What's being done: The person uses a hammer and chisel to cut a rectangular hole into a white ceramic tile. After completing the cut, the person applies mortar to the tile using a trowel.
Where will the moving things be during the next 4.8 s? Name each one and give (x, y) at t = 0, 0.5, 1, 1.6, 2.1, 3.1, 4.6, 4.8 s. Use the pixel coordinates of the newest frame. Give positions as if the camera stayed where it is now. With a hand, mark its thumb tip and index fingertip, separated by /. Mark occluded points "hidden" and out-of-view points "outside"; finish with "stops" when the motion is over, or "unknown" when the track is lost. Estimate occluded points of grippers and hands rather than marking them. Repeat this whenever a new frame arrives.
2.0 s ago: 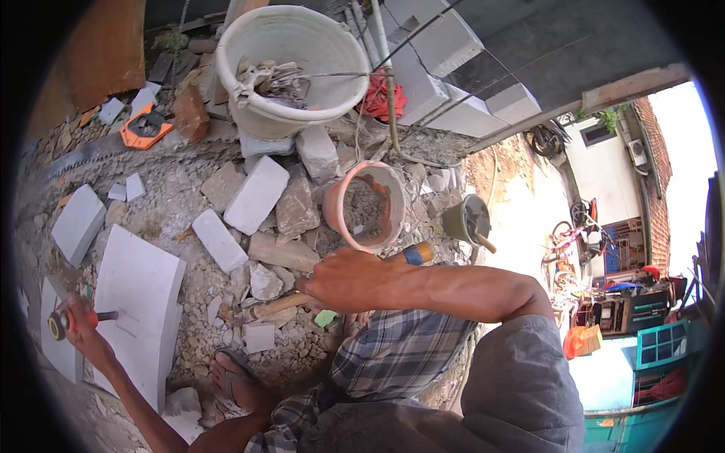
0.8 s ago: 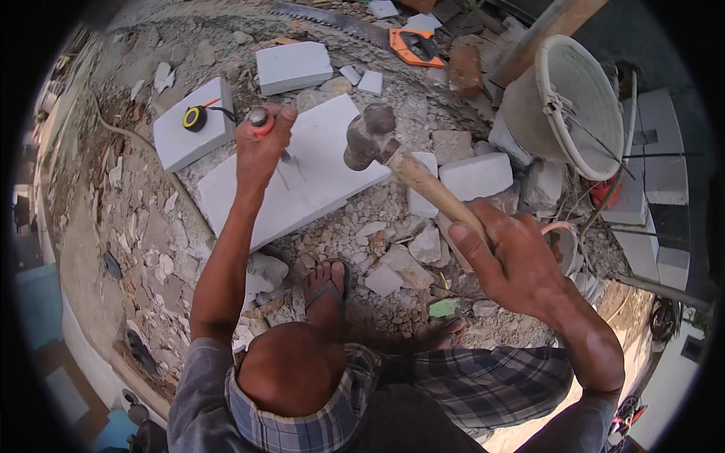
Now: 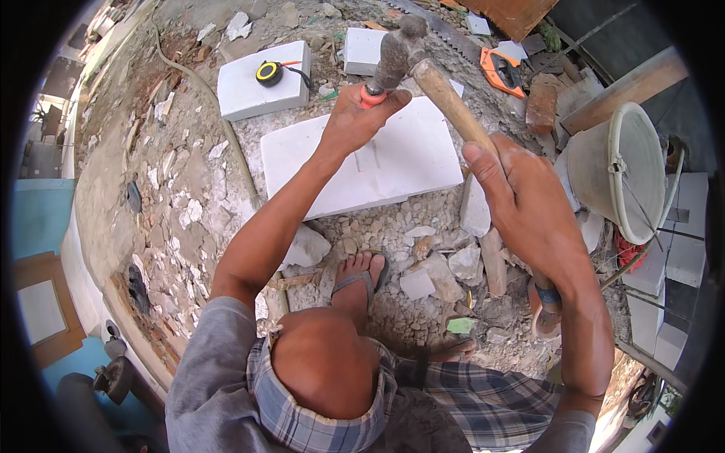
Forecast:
wooden-handled ball-peen hammer: (459, 113) (476, 103) (424, 106) (499, 82) (528, 116) (572, 147) (524, 154) (481, 186)
chisel with orange grip: (370, 104) (338, 109) (347, 108) (357, 108) (350, 116) (353, 139) (371, 141) (380, 144)
left hand: (407, 90)/(387, 108) (357, 69)/(353, 95) (378, 83)/(367, 111) (387, 86)/(377, 105) (376, 87)/(364, 113) (385, 119)/(373, 139) (410, 128)/(390, 146) (424, 145)/(403, 155)
right hand: (467, 147)/(487, 168) (482, 146)/(482, 173) (432, 135)/(463, 154) (508, 129)/(496, 153) (521, 163)/(516, 179) (531, 239)/(521, 188) (507, 219)/(510, 210) (489, 202)/(505, 202)

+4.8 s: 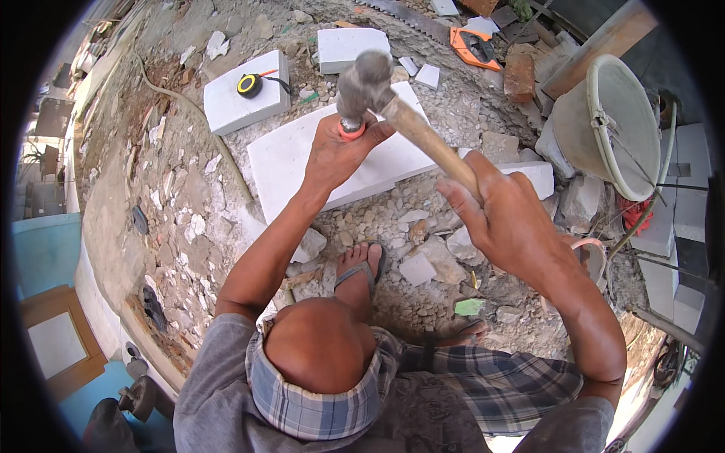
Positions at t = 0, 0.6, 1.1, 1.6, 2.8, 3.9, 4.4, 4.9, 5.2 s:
wooden-handled ball-peen hammer: (439, 153) (492, 134) (382, 121) (248, 87) (531, 209) (506, 113) (511, 107) (499, 129) (518, 130)
chisel with orange grip: (351, 134) (290, 124) (293, 127) (291, 130) (355, 118) (381, 101) (383, 102) (396, 111) (324, 98)
left hand: (393, 127)/(377, 141) (270, 83)/(282, 100) (283, 96)/(292, 106) (294, 104)/(307, 123) (384, 111)/(365, 121) (413, 112)/(393, 114) (415, 115)/(393, 117) (428, 126)/(405, 124) (369, 86)/(344, 105)
right hand: (447, 167)/(471, 167) (487, 173)/(494, 174) (386, 161)/(422, 161) (256, 111)/(297, 85) (529, 228)/(531, 243) (498, 123)/(497, 145) (489, 120)/(485, 138) (492, 136)/(496, 163) (511, 141)/(502, 164)

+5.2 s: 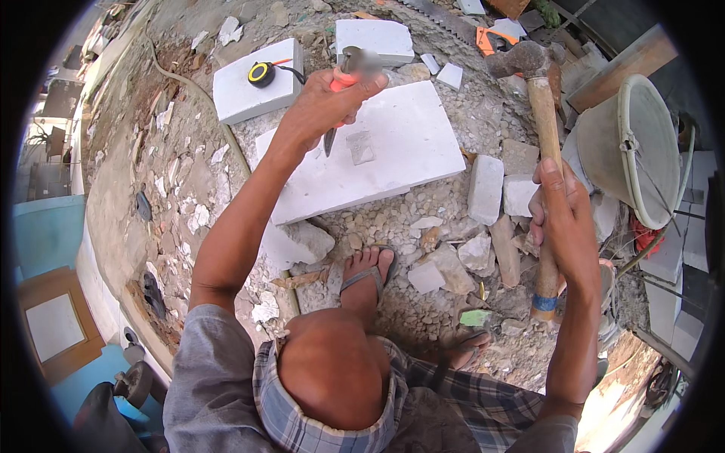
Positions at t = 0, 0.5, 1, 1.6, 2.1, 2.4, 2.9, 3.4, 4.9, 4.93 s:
wooden-handled ball-peen hammer: (549, 147) (549, 131) (492, 151) (498, 154) (539, 171) (486, 163) (448, 138) (509, 104) (490, 121) (489, 118)
chisel with orange grip: (341, 93) (393, 106) (368, 113) (380, 121) (283, 112) (339, 113) (362, 117) (342, 101) (337, 114) (336, 114)
left hand: (391, 84)/(362, 103) (432, 111)/(400, 125) (400, 107)/(390, 115) (412, 115)/(392, 125) (293, 72)/(288, 102) (367, 86)/(354, 115) (405, 113)/(373, 131) (376, 78)/(355, 100) (371, 90)/(351, 112) (372, 91)/(351, 113)
right hand: (542, 159)/(528, 181) (546, 166)/(527, 183) (495, 190)/(506, 188) (494, 187)/(491, 204) (529, 197)/(528, 218) (481, 195)/(488, 209) (441, 156)/(473, 175) (505, 155)/(503, 173) (487, 158)/(482, 174) (489, 153)/(483, 170)

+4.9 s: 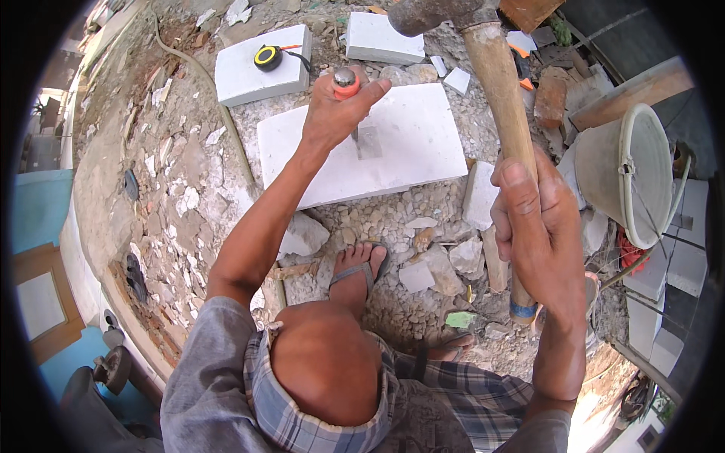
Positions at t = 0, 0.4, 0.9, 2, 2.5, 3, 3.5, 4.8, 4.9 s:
wooden-handled ball-peen hammer: (512, 127) (588, 92) (476, 104) (443, 90) (532, 112) (443, 116) (488, 125) (468, 130) (486, 130)
chisel with orange grip: (349, 102) (348, 97) (356, 105) (364, 103) (329, 101) (359, 111) (362, 109) (375, 110) (360, 112)
left hand: (388, 83)/(364, 102) (388, 87)/(361, 106) (390, 98)/(369, 114) (403, 95)/(376, 115) (363, 75)/(343, 100) (391, 99)/(385, 111) (393, 97)/(371, 117) (412, 103)/(392, 121) (386, 89)/(372, 110)
right hand: (511, 160)/(497, 174) (571, 143)/(521, 136) (452, 145)/(466, 161) (445, 125)/(476, 132) (521, 157)/(518, 167) (443, 152)/(472, 156) (493, 160)/(510, 170) (490, 147)/(502, 172) (497, 162)/(514, 187)

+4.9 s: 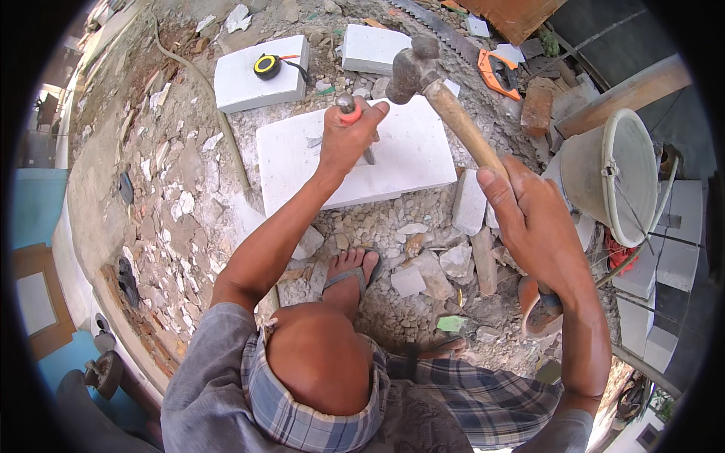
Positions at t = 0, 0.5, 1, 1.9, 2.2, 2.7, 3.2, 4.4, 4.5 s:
wooden-handled ball-peen hammer: (473, 142) (459, 142) (428, 116) (479, 129) (476, 131) (490, 132) (456, 164) (516, 120) (493, 120)
chisel with orange grip: (356, 125) (336, 116) (348, 123) (358, 122) (351, 109) (348, 107) (359, 132) (348, 110) (346, 110)
left hand: (381, 104)/(367, 124) (349, 84)/(339, 110) (374, 105)/(370, 125) (386, 100)/(373, 124) (361, 70)/(353, 90) (380, 82)/(361, 103) (391, 116)/(383, 120) (379, 103)/(358, 112) (378, 103)/(358, 113)
right hand: (484, 170)/(500, 194) (466, 178)/(481, 194) (429, 152)/(457, 157) (460, 180)/(479, 184) (480, 162)/(487, 180) (491, 167)/(478, 181) (457, 185)/(472, 187) (506, 155)/(495, 166) (495, 153)/(484, 164)

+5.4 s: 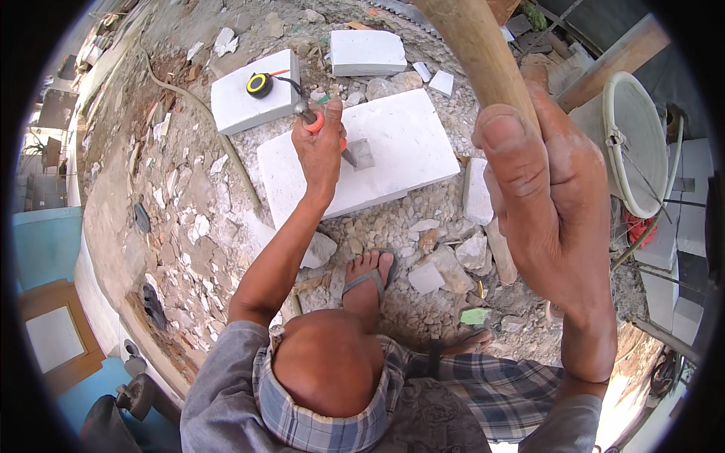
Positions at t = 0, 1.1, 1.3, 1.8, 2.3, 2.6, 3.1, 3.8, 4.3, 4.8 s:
wooden-handled ball-peen hammer: (498, 85) (461, 71) (494, 73) (467, 120) (575, 66) (518, 85) (461, 111) (497, 131) (490, 92) (425, 137)
chisel with orange grip: (324, 131) (332, 113) (349, 124) (370, 119) (366, 124) (365, 126) (367, 127) (345, 126) (339, 116) (354, 128)
left hand: (336, 103)/(331, 122) (342, 73)/(333, 97) (370, 96)/(356, 119) (405, 115)/(380, 129) (400, 123)/(383, 135) (399, 125)/(387, 137) (398, 128)/(391, 133) (367, 92)/(353, 121) (363, 97)/(351, 122) (386, 119)/(371, 135)
right hand: (490, 125)/(480, 128) (466, 101)/(472, 136) (504, 103)/(492, 132) (482, 150)/(498, 162) (506, 108)/(495, 122) (494, 126)/(490, 146) (464, 158)/(473, 163) (505, 162)/(500, 191) (473, 132)/(474, 157) (441, 162)/(460, 178)

